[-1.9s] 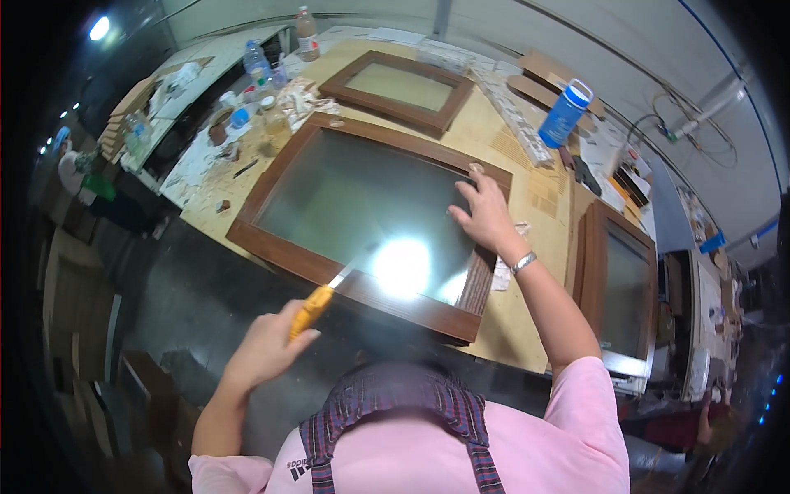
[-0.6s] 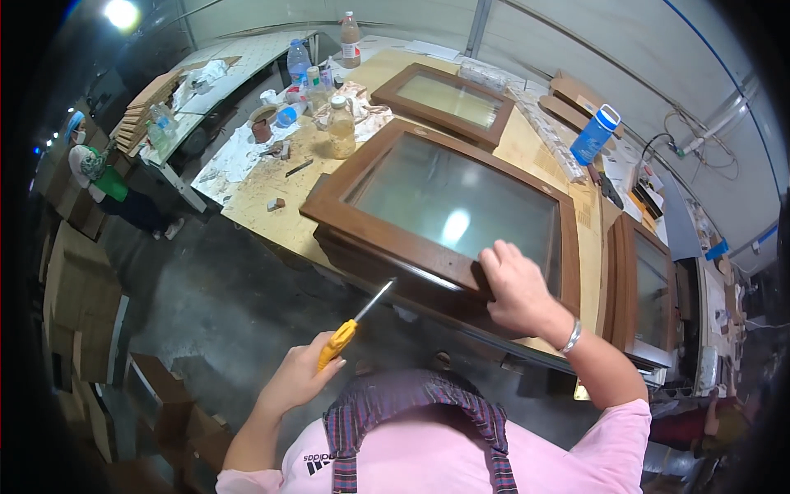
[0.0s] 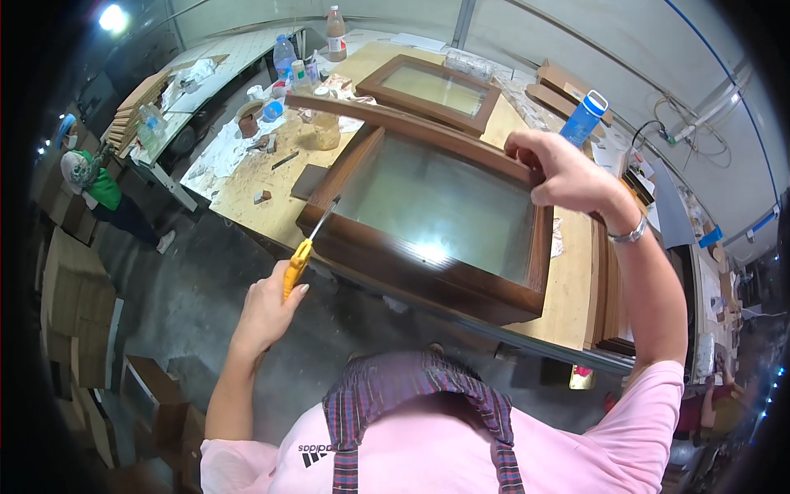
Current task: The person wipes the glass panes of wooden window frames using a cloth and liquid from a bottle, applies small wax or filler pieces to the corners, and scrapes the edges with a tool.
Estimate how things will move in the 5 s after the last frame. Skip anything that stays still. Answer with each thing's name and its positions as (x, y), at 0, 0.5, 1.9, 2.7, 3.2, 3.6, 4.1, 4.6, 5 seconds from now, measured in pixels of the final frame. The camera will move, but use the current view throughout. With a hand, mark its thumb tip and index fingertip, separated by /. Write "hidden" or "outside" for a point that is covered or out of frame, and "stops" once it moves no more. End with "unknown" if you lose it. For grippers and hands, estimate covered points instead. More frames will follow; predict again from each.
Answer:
yellow air blow gun: (298, 263) (347, 237) (276, 295) (204, 231) (213, 157) (227, 150) stops
large wooden frame with glass pane: (432, 133) (441, 121) (433, 200) (419, 189) (435, 197) (441, 200) (425, 192) (447, 191) (444, 190)
left hand: (306, 288)/(295, 270) (359, 259)/(346, 235) (290, 312)/(286, 303) (217, 241)/(209, 235) (220, 165)/(209, 170) (237, 156)/(220, 163) (250, 190)/(252, 184) (280, 177)/(284, 173) (325, 170)/(331, 164)
right hand: (540, 193)/(520, 163) (552, 177)/(524, 149) (484, 283)/(472, 256) (473, 297)/(465, 267) (485, 306)/(487, 281) (480, 313)/(484, 282) (464, 299)/(470, 279) (457, 302)/(463, 275) (536, 290)/(544, 273)

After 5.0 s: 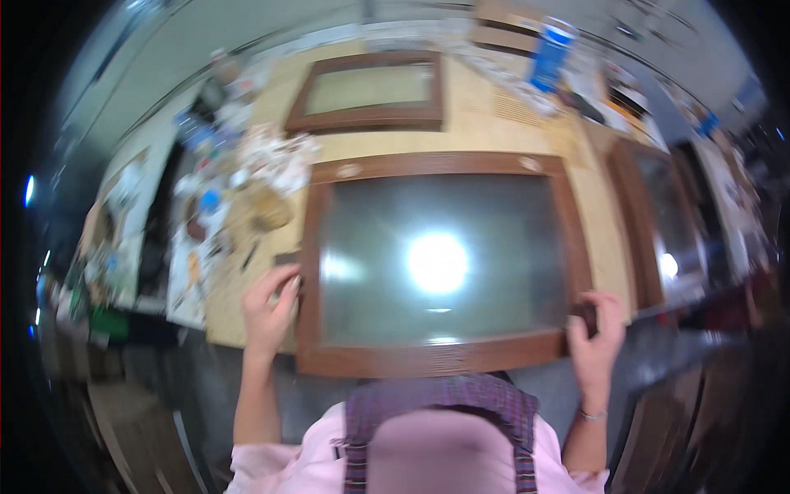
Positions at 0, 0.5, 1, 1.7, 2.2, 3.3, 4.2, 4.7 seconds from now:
dark scraper blade: (251, 254) (251, 254) (251, 254) (326, 234) (471, 201) (580, 180) (580, 208) (571, 181)
left hand: (293, 282)/(295, 270) (238, 310)/(238, 305) (247, 260)/(248, 258) (239, 250)/(237, 247) (423, 207)/(425, 201) (538, 181)/(547, 176) (536, 208)/(545, 201) (533, 184)/(542, 180)
right hand: (580, 322)/(585, 302) (592, 296)/(603, 276) (580, 301)/(596, 281) (573, 305)/(592, 288) (565, 307)/(584, 290) (553, 320)/(574, 290) (559, 316)/(579, 289) (561, 315)/(580, 289)

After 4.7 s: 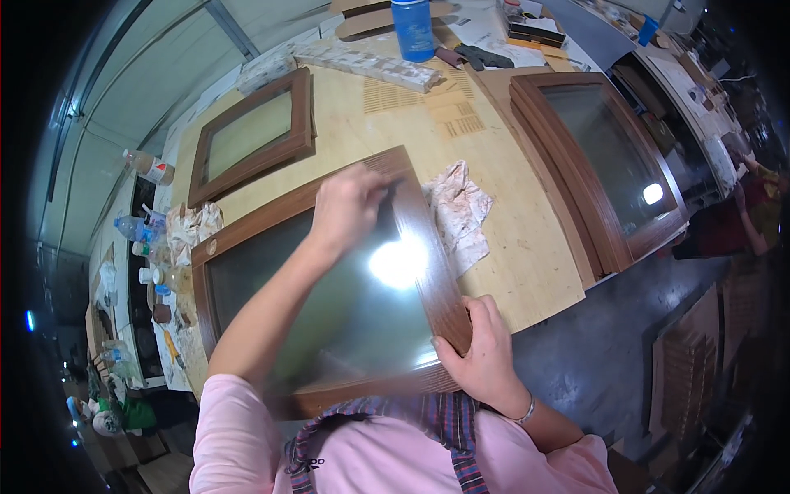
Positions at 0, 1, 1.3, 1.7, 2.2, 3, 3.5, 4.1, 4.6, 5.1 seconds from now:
dark scraper blade: (395, 182) hidden hidden (440, 383) (463, 351) (271, 397) (205, 401) (228, 328) (192, 255) (192, 255)
left hand: (375, 193)/(385, 183) (442, 389)/(460, 385) (434, 410)/(442, 402) (412, 389)/(414, 384) (436, 369)/(435, 364) (280, 411)/(278, 408) (209, 409)/(205, 405) (218, 327)/(215, 322) (190, 262)/(187, 258) (191, 264)/(190, 261)
right hand: (443, 336)/(463, 300) (522, 314)/(510, 307) (525, 327)/(518, 321) (487, 321)/(486, 309) (482, 324)/(484, 304) (466, 304)/(476, 261) (469, 299)/(485, 253) (466, 294)/(499, 256) (465, 299)/(495, 260) (469, 303)/(501, 265)

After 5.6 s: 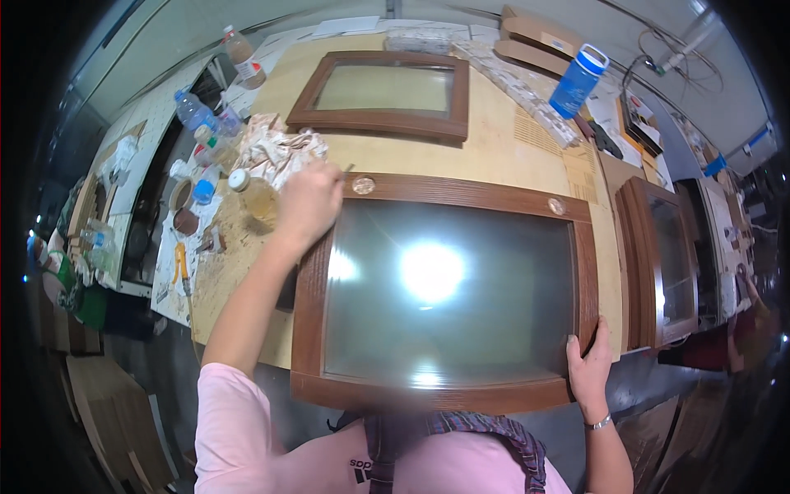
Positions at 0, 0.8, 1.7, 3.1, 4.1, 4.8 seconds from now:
large wooden frame with glass pane: (451, 290) (478, 289) (480, 292) (440, 289) (445, 292) (432, 286)
dark scraper blade: (347, 170) (564, 199) (587, 219) (293, 321) stops
left hand: (337, 181)/(336, 180) (539, 200)/(542, 198) (563, 214)/(563, 209) (289, 321)/(292, 318) (259, 295)/(251, 280) (245, 320)/(234, 306)
right hand: (573, 339)/(601, 316) (563, 339)/(595, 314) (558, 340)/(592, 314) (584, 326)/(605, 304) (576, 325)/(595, 302) (591, 320)/(611, 301)

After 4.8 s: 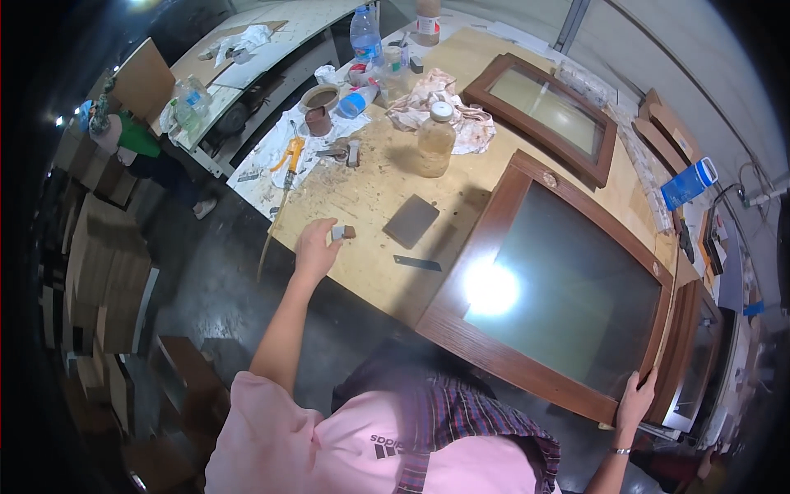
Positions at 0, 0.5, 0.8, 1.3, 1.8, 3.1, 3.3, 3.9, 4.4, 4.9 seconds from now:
small gray and brown sanding piece: (343, 232) (343, 232) (346, 234) (414, 189) (403, 209) (477, 199) (498, 158) (498, 153) (458, 233) (401, 337)
small stained white cloth: hidden hidden hidden hidden hidden (673, 342) (658, 342) stops
left hand: (337, 242)/(333, 223) (345, 219)/(344, 205) (336, 232)/(337, 220) (402, 198)/(412, 189) (384, 211)/(396, 202) (459, 212)/(464, 190) (484, 164)/(495, 156) (492, 159)/(498, 154) (463, 230)/(474, 222) (391, 340)/(413, 335)
right hand: (637, 372)/(654, 365) (639, 378)/(652, 371) (639, 382)/(651, 374) (637, 380)/(652, 371) (645, 370)/(636, 378) (678, 342)/(682, 321) (653, 344)/(657, 338) (649, 335)/(656, 332) (650, 336)/(659, 331) (654, 340)/(662, 337)

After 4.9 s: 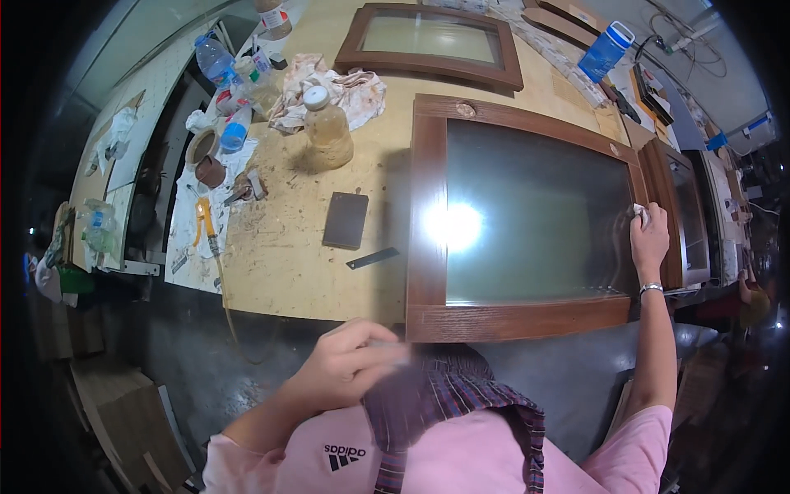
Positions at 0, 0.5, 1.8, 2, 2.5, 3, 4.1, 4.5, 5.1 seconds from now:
large wooden frame with glass pane: (537, 214) (531, 209) (534, 217) (535, 217) (553, 235) (553, 235) (545, 228) (560, 235) (551, 232)
small gray and brown sanding piece: (393, 354) (387, 334) (442, 310) (410, 326) (473, 327) (324, 329) (403, 324) (404, 335) hidden
small stained white cloth: (639, 215) (632, 208) (630, 205) (631, 205) (634, 213) (575, 259) (526, 311) (519, 319) (628, 320)
left hand: (385, 358)/(403, 344) (377, 349)/(393, 331) (432, 332)/(463, 321) (399, 345)/(430, 331) (464, 339)/(488, 325) (322, 342)/(322, 327) (400, 338)/(406, 323) (404, 349)/(412, 340) (594, 332)/(610, 325)
right hand: (640, 215)/(646, 210) (632, 211)/(638, 203) (631, 209)/(637, 198) (632, 210)/(639, 199) (635, 217)/(638, 206) (567, 279)/(577, 269) (475, 332)/(478, 300) (492, 332)/(495, 309) (647, 310)/(646, 283)

